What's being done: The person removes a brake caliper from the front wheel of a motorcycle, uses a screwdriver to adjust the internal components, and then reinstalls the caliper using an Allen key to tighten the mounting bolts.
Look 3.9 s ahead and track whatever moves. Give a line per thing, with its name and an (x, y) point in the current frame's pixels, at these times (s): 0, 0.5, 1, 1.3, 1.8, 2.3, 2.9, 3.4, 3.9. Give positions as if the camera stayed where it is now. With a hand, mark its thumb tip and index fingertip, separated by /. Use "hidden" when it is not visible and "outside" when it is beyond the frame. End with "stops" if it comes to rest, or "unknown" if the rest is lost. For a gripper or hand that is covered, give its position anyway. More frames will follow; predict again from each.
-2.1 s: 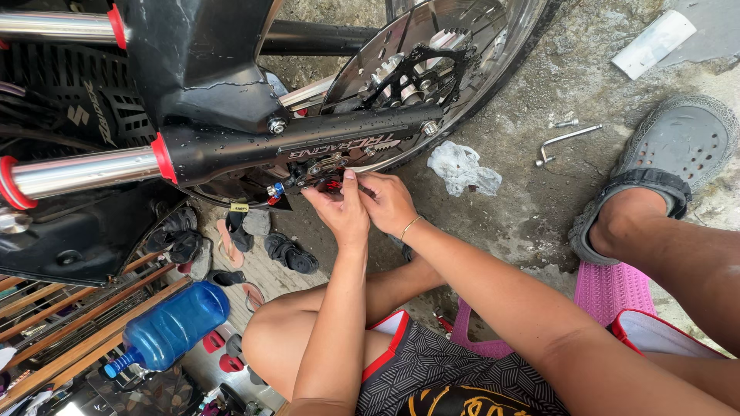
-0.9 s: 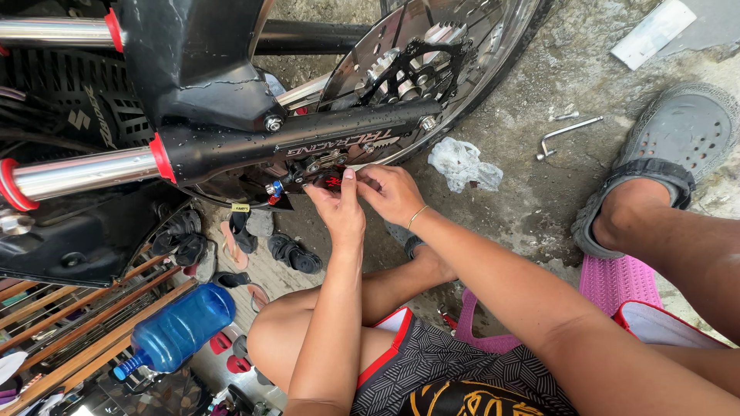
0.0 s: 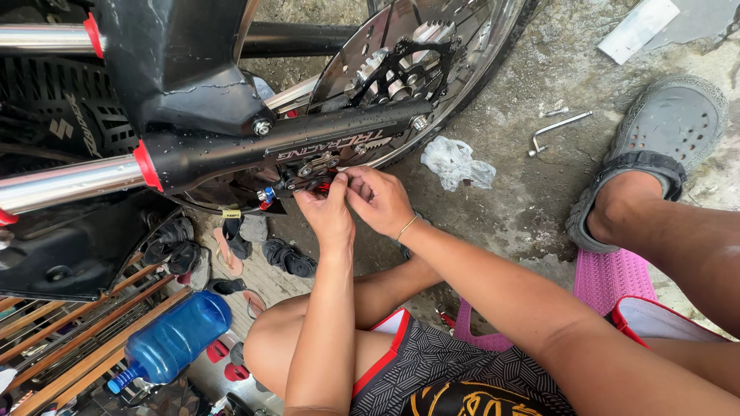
black and red brake caliper: (314, 180) (312, 183) (314, 183) (314, 184) (315, 184) (318, 181) (327, 176) stops
left hand: (341, 175)/(313, 163) (339, 179)/(311, 167) (341, 176)/(317, 167) (341, 178)/(314, 167) (342, 181)/(315, 165) (341, 179)/(313, 165) (347, 176)/(324, 166) (348, 177)/(326, 168) (351, 176)/(330, 175)

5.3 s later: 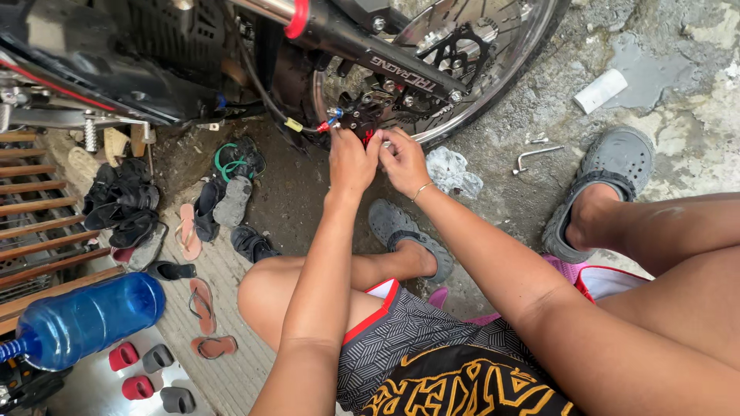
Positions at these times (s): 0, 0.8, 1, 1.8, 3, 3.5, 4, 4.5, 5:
silver mounting bolt: (387, 144) (387, 140) (386, 138) hidden hidden hidden (391, 125) hidden hidden
left hand: (380, 133)/(348, 121) (379, 132)/(351, 117) (380, 131)/(348, 114) (376, 119)/(343, 99) (382, 117)/(336, 100) (383, 121)/(346, 95) (382, 131)/(366, 133) (381, 126)/(366, 120) (377, 134)/(367, 141)
right hand: (379, 146)/(376, 136) (375, 148)/(374, 128) (375, 144)/(377, 123) (377, 147)/(375, 100) (383, 137)/(380, 106) (379, 133)/(383, 107) (395, 119)/(393, 114) (421, 70)/(424, 59) (420, 71)/(425, 57)

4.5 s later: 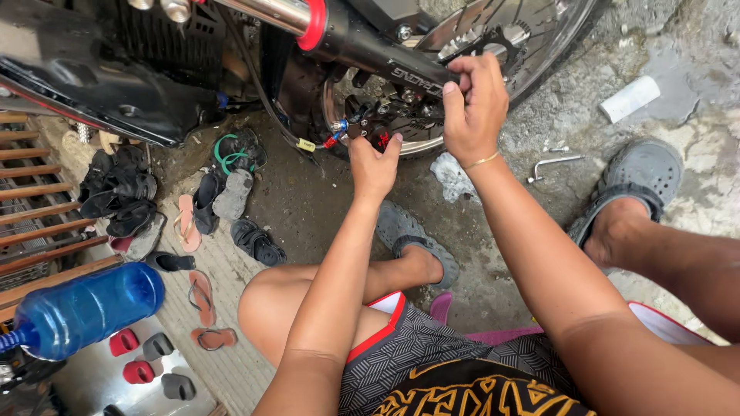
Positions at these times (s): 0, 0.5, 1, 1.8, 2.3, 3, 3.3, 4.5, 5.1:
black and red brake caliper: (372, 131) (368, 136) (352, 142) (343, 143) (357, 142) (358, 138) (360, 140) (367, 142) (366, 149)
left hand: (398, 136)/(381, 127) (393, 143)/(382, 150) (375, 155)/(370, 151) (371, 155)/(364, 144) (383, 151)/(376, 141) (384, 150)/(378, 140) (384, 151)/(379, 139) (392, 145)/(377, 130) (391, 154)/(387, 145)
right hand: (449, 84)/(454, 72) (449, 86)/(455, 70) (466, 66)/(455, 65) (487, 59)/(478, 63) (481, 61)/(478, 63) (483, 60)/(481, 62) (487, 105)/(487, 109) (395, 159)/(400, 144) (399, 160)/(401, 144)

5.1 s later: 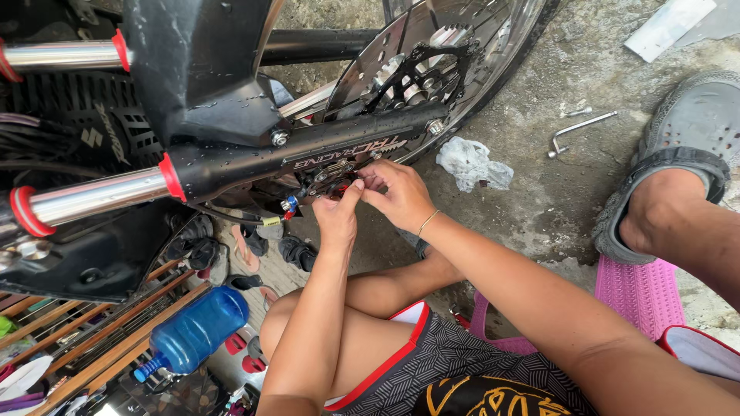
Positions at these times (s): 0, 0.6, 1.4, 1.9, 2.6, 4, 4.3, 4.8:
black and red brake caliper: (332, 184) (332, 181) (331, 185) (337, 179) (334, 195) outside (237, 362) (190, 333)
silver mounting bolt: hidden hidden hidden hidden (433, 200) outside outside hidden
left hand: (358, 184)/(354, 174) (359, 180)/(346, 167) (358, 182)/(350, 172) (362, 174)/(358, 169) (356, 209)/(328, 191) outside (234, 398)/(250, 374) (220, 375)/(256, 341)
right hand: (362, 192)/(363, 175) (363, 188)/(362, 169) (364, 190)/(363, 172) (367, 188)/(370, 176) (418, 209)/(431, 202) outside outside (52, 295)/(50, 286)

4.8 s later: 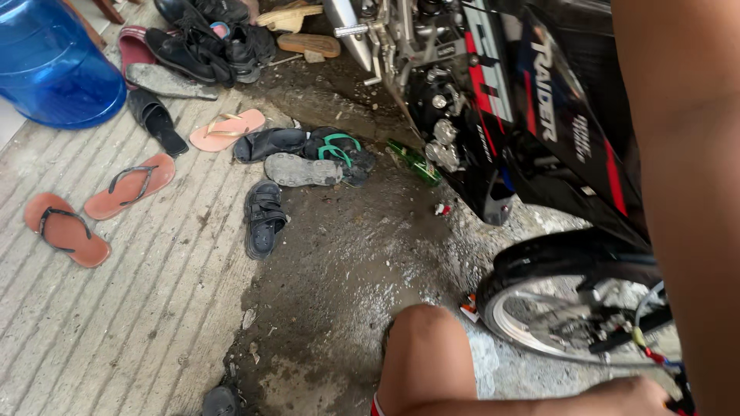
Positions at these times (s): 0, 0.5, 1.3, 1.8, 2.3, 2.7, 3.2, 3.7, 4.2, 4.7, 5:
black and red brake caliper: (684, 399) (680, 393) (673, 384) (690, 398) (696, 405) (695, 402) (697, 400) (698, 397) (713, 408) outside (720, 415)
left hand: outside (680, 409)/(664, 410) (660, 379)/(693, 398) (680, 383)/(720, 400) (685, 392)/(726, 406) (682, 387)/(730, 402) (702, 392)/(720, 408) (707, 403)/(722, 408) (728, 387)/(727, 404) outside/(739, 414) (737, 391)/(737, 412)
right hand: (478, 85)/(479, 81) (475, 87)/(473, 81) outside outside outside outside outside outside outside outside outside

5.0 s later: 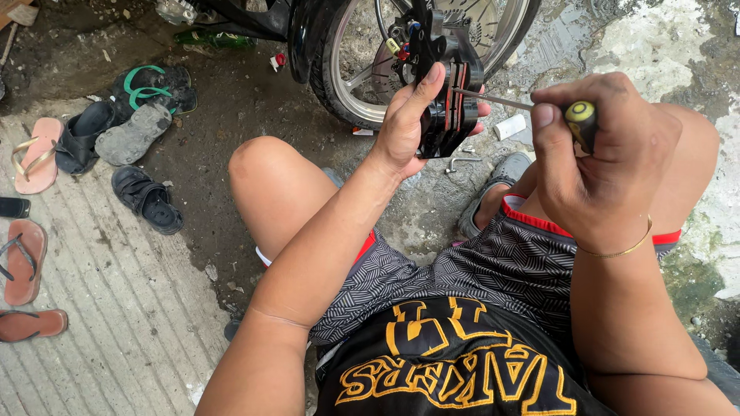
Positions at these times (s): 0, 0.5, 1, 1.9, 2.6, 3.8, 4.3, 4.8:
black and red brake caliper: (450, 97) (442, 95) (442, 96) (441, 100) (440, 100) (438, 104) stops
yellow and black screwdriver: (540, 110) (508, 148) (530, 114) (499, 110) (518, 106) (503, 116) (523, 116) (519, 114)
left hand: (430, 67)/(470, 78) (417, 64)/(465, 74) (432, 72)/(463, 86) (439, 76)/(454, 94) (456, 99)/(458, 104) (437, 114)/(459, 103) stops
right hand: (554, 105)/(552, 111) (510, 145)/(514, 143) (531, 106)/(537, 115) (488, 101)/(497, 107) (504, 96)/(513, 104) (498, 111)/(506, 120) (517, 112)/(524, 122) (512, 108)/(517, 117)

